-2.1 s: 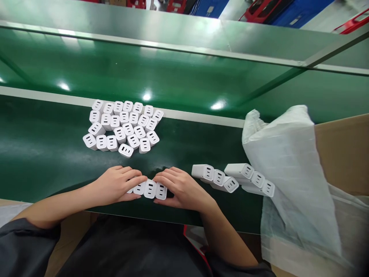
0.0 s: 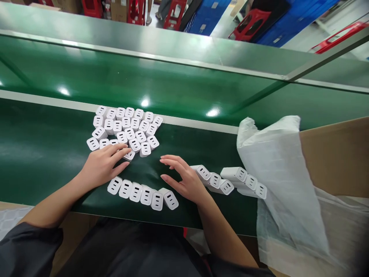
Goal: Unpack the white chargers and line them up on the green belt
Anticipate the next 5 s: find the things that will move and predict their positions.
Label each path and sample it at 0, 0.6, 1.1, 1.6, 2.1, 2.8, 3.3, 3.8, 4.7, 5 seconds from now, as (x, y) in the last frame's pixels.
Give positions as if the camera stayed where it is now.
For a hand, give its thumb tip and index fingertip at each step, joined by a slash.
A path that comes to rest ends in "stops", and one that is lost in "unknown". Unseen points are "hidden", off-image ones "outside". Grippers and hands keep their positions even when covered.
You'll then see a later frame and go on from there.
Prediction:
group of four white chargers: (129, 155) (127, 155) (133, 165) (134, 171) (136, 168) (136, 168) (136, 167) (134, 165) (134, 175) (133, 175)
white charger: (153, 142) (157, 152) (158, 161) (152, 169) (154, 170) (155, 171) (155, 171) (158, 168) (154, 174) (154, 175)
left hand: (126, 160)/(129, 150) (127, 161)/(130, 151) (136, 171)/(135, 153) (136, 168)/(138, 161) (137, 166)/(139, 162) (135, 163)/(139, 160) (137, 170)/(138, 154) (127, 167)/(141, 154) (134, 168)/(140, 160) (134, 168)/(140, 161)
right hand: (164, 174)/(161, 162) (152, 161)/(144, 152) (157, 167)/(150, 154) (150, 178)/(147, 163) (151, 180)/(149, 163) (152, 180)/(149, 163) (151, 180)/(148, 162) (152, 175)/(148, 161) (150, 184)/(144, 168) (153, 186)/(146, 167)

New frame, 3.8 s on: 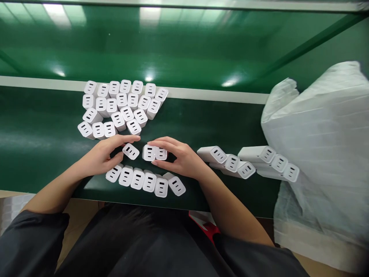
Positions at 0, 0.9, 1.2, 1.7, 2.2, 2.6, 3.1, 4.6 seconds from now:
group of four white chargers: (155, 184) (155, 184) (155, 184) (155, 184) (155, 184) (155, 184) (155, 184) (123, 179)
group of four white chargers: (131, 152) (132, 163) (131, 163) (133, 159) (133, 160) (134, 162) (131, 158) (100, 181)
white charger: (161, 152) (156, 159) (156, 160) (155, 161) (196, 149) stops
left hand: (123, 154)/(139, 138) (132, 154)/(139, 145) (132, 154)/(139, 146) (134, 157)/(139, 149) (132, 154)/(138, 148) (139, 180)/(151, 165) (133, 160)/(144, 159) (103, 187)/(99, 168)
right hand: (154, 161)/(148, 146) (152, 171)/(144, 154) (155, 173)/(146, 153) (155, 173)/(146, 154) (193, 151)/(190, 144) (166, 199)/(157, 172) (159, 205)/(149, 173) (121, 188)/(113, 170)

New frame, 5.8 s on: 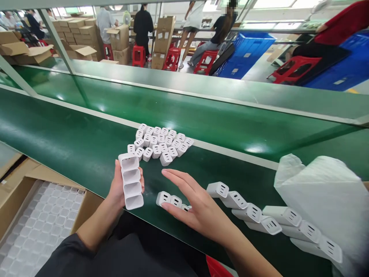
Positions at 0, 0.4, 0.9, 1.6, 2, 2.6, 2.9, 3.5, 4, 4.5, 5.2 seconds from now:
group of four white chargers: (175, 202) (175, 202) (175, 202) (175, 202) (175, 202) (175, 202) (175, 202) (175, 202) (175, 202) (186, 213) (189, 210)
group of four white chargers: (131, 182) (109, 191) (31, 237) outside outside outside outside stops
left hand: (117, 157)/(141, 168) (105, 172)/(122, 168) (69, 259)/(65, 246) (76, 262)/(76, 258) outside outside outside outside (156, 208)/(158, 182) (190, 224)/(191, 199) (197, 221)/(189, 198)
right hand: (166, 200)/(162, 173) (120, 196)/(109, 178) (58, 229)/(39, 224) outside outside outside outside (12, 270)/outside (138, 171)/(126, 161) (202, 229)/(198, 207) (198, 226)/(204, 204)

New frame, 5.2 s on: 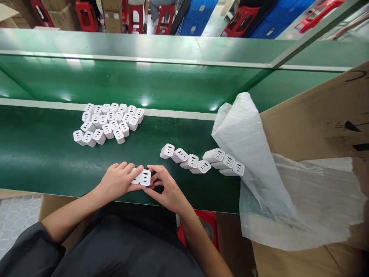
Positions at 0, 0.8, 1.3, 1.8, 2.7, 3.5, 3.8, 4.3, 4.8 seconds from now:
group of four white chargers: (140, 178) (125, 154) (141, 154) (44, 235) outside outside stops
open cardboard box of chargers: (23, 219) (23, 219) (23, 219) (23, 219) (23, 219) outside outside outside outside
left hand: (145, 185)/(140, 168) (118, 135)/(133, 144) (97, 127)/(115, 146) outside outside outside outside outside outside
right hand: (146, 188)/(148, 168) (129, 161)/(123, 141) (137, 174)/(133, 151) (64, 224)/(48, 209) outside (48, 198)/(34, 194) (48, 198)/(38, 192) (55, 202)/(47, 192) (54, 204)/(45, 193)

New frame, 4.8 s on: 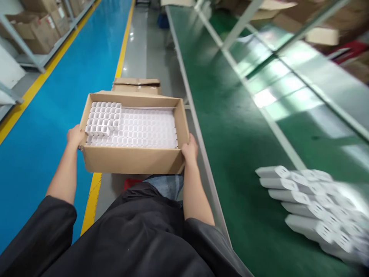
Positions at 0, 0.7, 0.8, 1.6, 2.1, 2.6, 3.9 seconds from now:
open cardboard box of chargers: (134, 132) (179, 124) (221, 129) stops
white charger: hidden hidden hidden hidden hidden (357, 274) outside
group of three white chargers: hidden (310, 182) (310, 182) (314, 180) (300, 185) (290, 204) (289, 202)
group of three white chargers: hidden (357, 228) (357, 228) (348, 218) (344, 220) (328, 240) (331, 255)
left hand: (84, 130)/(81, 129) (179, 151)/(178, 146) (178, 149)/(176, 146) (326, 208)/(361, 205) (321, 203)/(346, 206) (305, 219)/(347, 225) (312, 247)/outside
right hand: (185, 145)/(189, 134) (197, 159)/(201, 146) (211, 173)/(214, 157) (317, 216)/(355, 215) (322, 223)/(346, 216) (300, 242)/(338, 240) (316, 266)/outside

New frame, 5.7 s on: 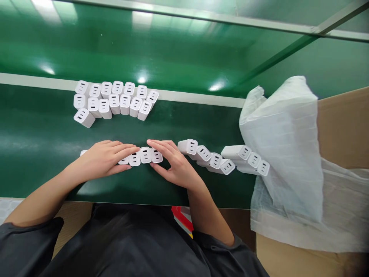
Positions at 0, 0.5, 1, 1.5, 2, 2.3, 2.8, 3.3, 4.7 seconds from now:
white charger: (156, 155) (182, 142) stops
group of three white chargers: (101, 158) (101, 158) (101, 158) (101, 158) (101, 158) (101, 158) (101, 156) (100, 157) (77, 194)
left hand: (131, 166)/(138, 150) (130, 170)/(137, 145) (109, 144)/(114, 145) (109, 148)/(114, 149) (109, 144)/(113, 146) (111, 147)/(116, 148) (118, 161)/(123, 145) (126, 170)/(126, 145) (40, 191)/(78, 175)
right hand: (154, 161)/(146, 142) (171, 146)/(168, 135) (140, 166)/(132, 154) (141, 164)/(132, 154) (140, 164)/(135, 147) (142, 163)/(136, 147) (142, 163)/(137, 145) (141, 163)/(137, 144) (78, 213)/(64, 200)

